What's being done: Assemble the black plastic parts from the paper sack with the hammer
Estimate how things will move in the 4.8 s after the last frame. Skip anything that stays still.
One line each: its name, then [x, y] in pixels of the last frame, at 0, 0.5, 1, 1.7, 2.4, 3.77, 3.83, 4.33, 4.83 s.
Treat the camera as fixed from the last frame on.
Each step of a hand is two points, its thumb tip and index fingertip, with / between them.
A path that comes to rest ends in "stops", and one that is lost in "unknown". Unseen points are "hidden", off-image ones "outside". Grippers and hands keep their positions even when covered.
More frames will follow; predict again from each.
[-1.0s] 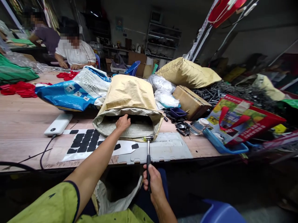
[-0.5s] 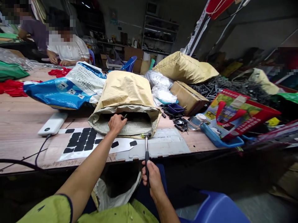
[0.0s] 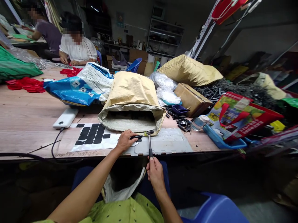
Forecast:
left hand: [137, 138]/[138, 135] [137, 138]/[138, 135] [137, 138]/[138, 135] [136, 138]/[137, 136] [137, 138]/[138, 136] [138, 115]/[135, 114] [137, 115]/[135, 114] [136, 137]/[138, 135] [138, 139]/[138, 135]

